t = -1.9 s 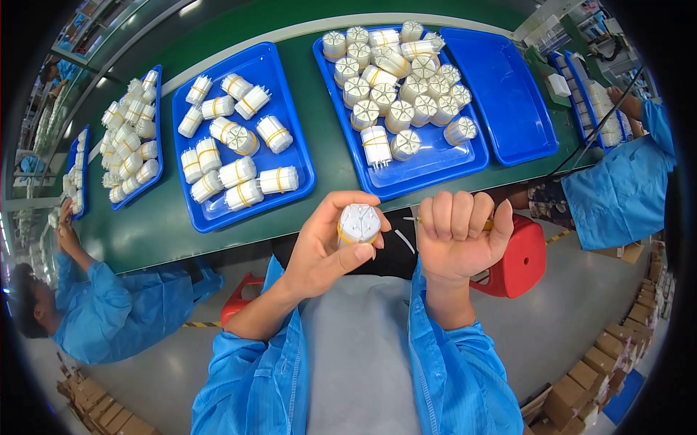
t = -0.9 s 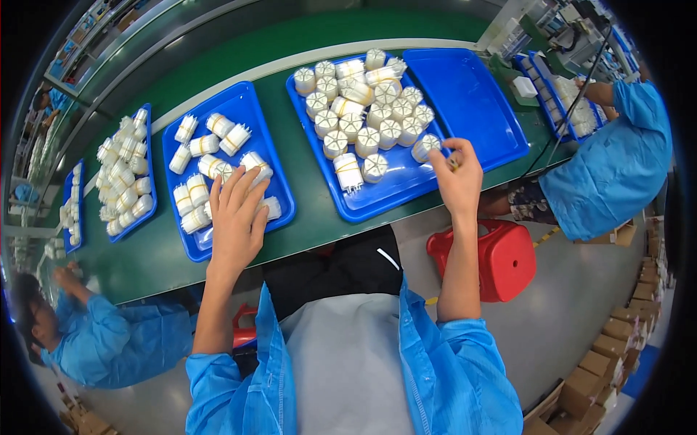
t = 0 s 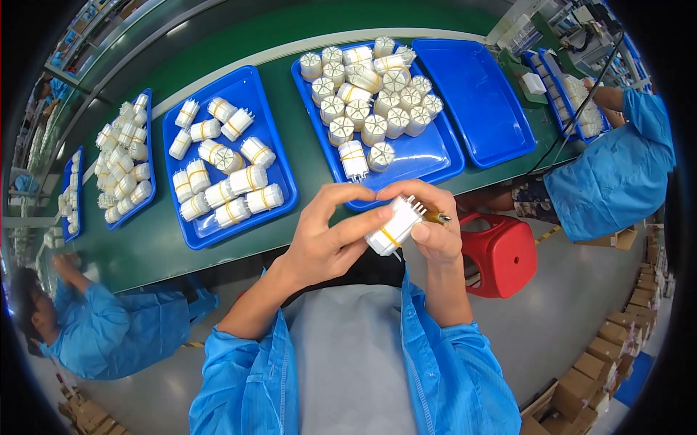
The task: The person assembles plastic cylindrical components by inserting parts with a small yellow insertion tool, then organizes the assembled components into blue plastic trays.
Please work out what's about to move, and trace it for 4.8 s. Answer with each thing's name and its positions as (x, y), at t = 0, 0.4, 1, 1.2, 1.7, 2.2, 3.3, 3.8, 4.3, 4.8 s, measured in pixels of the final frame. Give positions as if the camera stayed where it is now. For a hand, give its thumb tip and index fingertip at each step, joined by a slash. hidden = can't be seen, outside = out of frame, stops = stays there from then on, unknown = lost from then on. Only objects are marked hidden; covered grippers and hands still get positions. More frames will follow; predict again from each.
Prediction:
small yellow insertion tool: (435, 216) (419, 215) (405, 212) (401, 212) (411, 209) hidden (412, 209) (430, 209) (415, 161) (450, 198)
rubber-banded white plastic bundle: (394, 225) (394, 243) (357, 222) (344, 214) (340, 216) (345, 224) (328, 228) (251, 126) stops
rubber-banded white plastic bundle: (381, 157) (381, 157) (381, 157) (381, 157) (381, 157) (381, 157) (381, 157) (381, 157) (381, 157) (398, 203)
left hand: (368, 231)/(389, 208) (384, 245)/(402, 248) (378, 237)/(358, 201) (368, 227)/(343, 191) (328, 202)/(349, 190) (340, 238)/(356, 194) (304, 215)/(336, 194) (251, 135)/(258, 114) (272, 152)/(270, 125) (354, 222)/(360, 177)
right hand: (421, 231)/(385, 187) (420, 227)/(365, 218) (387, 186)/(363, 208) (405, 184)/(381, 208) (420, 184)/(397, 207) unknown

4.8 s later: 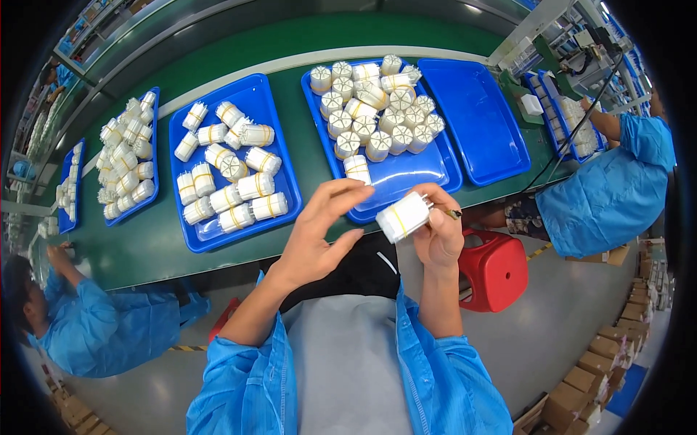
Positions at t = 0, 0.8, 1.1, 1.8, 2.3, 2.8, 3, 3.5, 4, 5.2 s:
small yellow insertion tool: (450, 213) (415, 217) (403, 218) (458, 240) (459, 253) (444, 246) (462, 243) (450, 249) (440, 237) hidden
rubber-banded white plastic bundle: (404, 216) (396, 259) (366, 233) (354, 232) (364, 251) (362, 243) (359, 239) (359, 249) (359, 242) (352, 248)
left hand: (357, 233)/(367, 190) (390, 264)/(402, 239) (374, 246)/(368, 212) (365, 245)/(360, 209) (380, 267)/(381, 234) (374, 252)/(370, 222) (378, 252)/(375, 222) (376, 263)/(374, 226) (371, 255)/(371, 223) (365, 268)/(363, 222)
right hand: (437, 215)/(414, 191) (382, 227)/(357, 225) (388, 212)/(367, 226) (469, 216)/(444, 250) (489, 240)/(448, 268) (466, 224)/(436, 254) (492, 222)/(456, 253) (476, 228)/(441, 260) (463, 215)/(434, 248) unknown

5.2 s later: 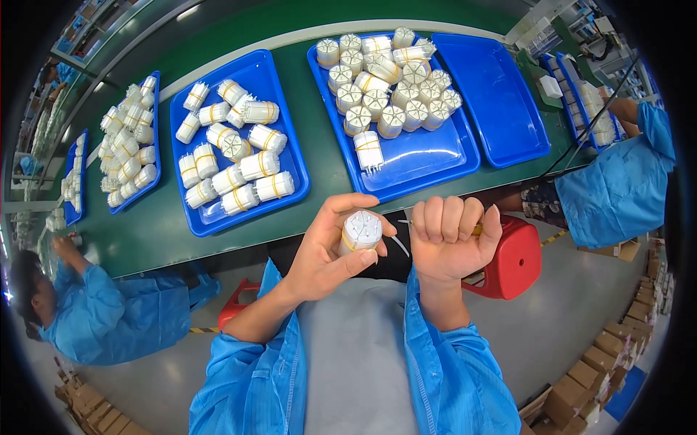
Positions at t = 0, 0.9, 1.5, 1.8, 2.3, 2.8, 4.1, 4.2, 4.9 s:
small yellow insertion tool: hidden (479, 227) (446, 126) (450, 133) (456, 229) (368, 280) (319, 236) (318, 237) (339, 237)
rubber-banded white plastic bundle: (360, 232) (189, 137) (194, 142) stops
rubber-banded white plastic bundle: (435, 114) (435, 114) (438, 113) (438, 116) (371, 244) (294, 352) (199, 258) (197, 256) (196, 266)
left hand: (375, 254)/(373, 204) (197, 148)/(188, 122) (197, 152)/(182, 126) (219, 186)/(206, 160) (313, 243)/(300, 205) (337, 281)/(349, 304) (231, 244)/(242, 207) (226, 242)/(241, 205) (215, 247)/(247, 209)

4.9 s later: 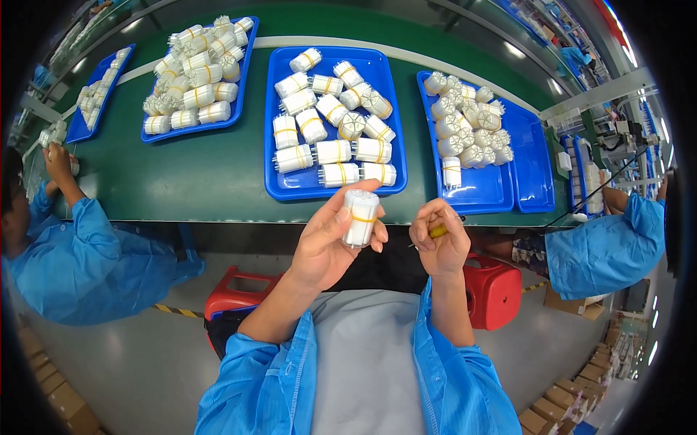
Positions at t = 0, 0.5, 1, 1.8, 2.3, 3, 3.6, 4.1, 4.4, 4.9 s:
small yellow insertion tool: (438, 231) (456, 231) (477, 212) (421, 212) (437, 213) (412, 220) (426, 208) (431, 219) (413, 222) (472, 185)
rubber-banded white plastic bundle: (358, 217) (399, 225) (412, 214) (399, 217) (399, 214) (394, 227) (399, 211) (398, 227) (394, 228) (411, 142)
left hand: (343, 208)/(372, 183) (393, 244)/(400, 192) (422, 243)/(422, 207) (402, 226)/(404, 208) (410, 237)/(407, 208) (405, 240)/(401, 224) (410, 229)/(403, 203) (410, 242)/(404, 224) (406, 239)/(401, 222) (419, 162)/(416, 135)
right hand: (452, 209)/(423, 213) (469, 211)/(445, 217) (505, 202)/(461, 215) (420, 216)/(425, 216) (425, 215)/(425, 214) (413, 221)/(422, 222) (428, 212)/(425, 211) (420, 222)/(424, 223) (414, 220)/(417, 222) (451, 197)/(445, 198)

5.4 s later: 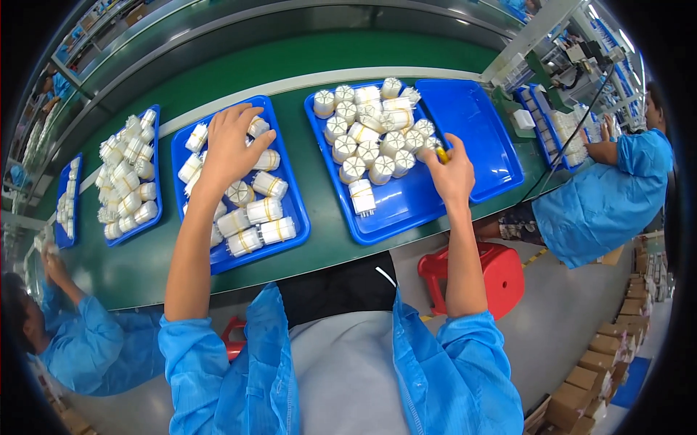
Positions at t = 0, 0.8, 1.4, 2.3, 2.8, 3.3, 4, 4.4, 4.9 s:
small yellow insertion tool: (441, 154) (406, 215) (399, 211) (395, 233) (396, 234) (396, 235) (416, 227) (435, 175) (445, 197)
rubber-banded white plastic bundle: (429, 149) (395, 248) (361, 241) (317, 230) (308, 235) (315, 243) (214, 148) (201, 141) (204, 144)
rubber-banded white plastic bundle: (402, 163) (402, 163) (402, 163) (402, 163) (402, 163) (402, 163) (402, 163) (402, 163) (414, 204)
left hand: (265, 134)/(257, 110) (386, 249)/(418, 243) (371, 257)/(370, 223) (311, 231)/(334, 207) (296, 233)/(326, 207) (318, 257)/(325, 213) (230, 152)/(222, 130) (204, 144)/(197, 126) (314, 230)/(314, 194)
right hand: (429, 151)/(444, 141) (404, 223)/(368, 229) (393, 207)/(375, 227) (399, 217)/(386, 238) unknown

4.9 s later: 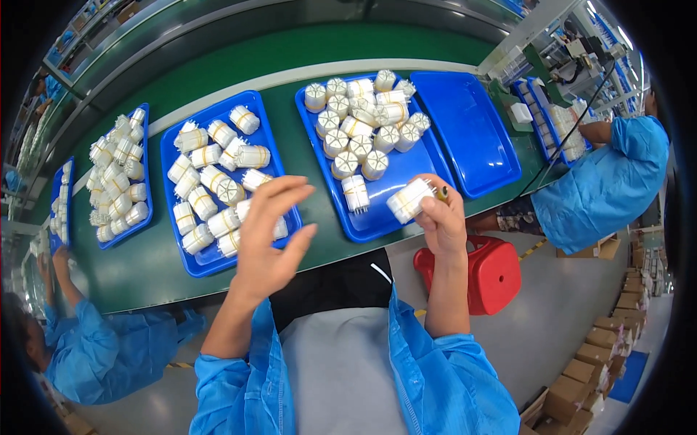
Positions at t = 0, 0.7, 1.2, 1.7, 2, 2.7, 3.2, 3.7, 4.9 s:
small yellow insertion tool: (442, 194) (460, 238) (446, 273) (436, 279) (433, 249) (433, 262) (418, 257) (432, 255) (441, 242)
rubber-banded white plastic bundle: (411, 201) (355, 250) (355, 259) (352, 256) (352, 248) (342, 259) (341, 257) (337, 259) (333, 252)
left hand: (308, 229)/(307, 192) (371, 262)/(361, 232) (364, 268)/(362, 244) (360, 265)/(355, 238) (362, 259)/(354, 233) (362, 272)/(350, 240) (354, 268)/(345, 239) (357, 273)/(352, 236) (341, 256)/(343, 223)
right hand: (427, 201)/(414, 183) (484, 215)/(449, 250) (486, 263)/(433, 285) (465, 273)/(420, 286) (460, 228)/(424, 263) (459, 243)/(422, 274) (441, 236)/(410, 268) (456, 235)/(421, 269) (464, 218)/(434, 254)

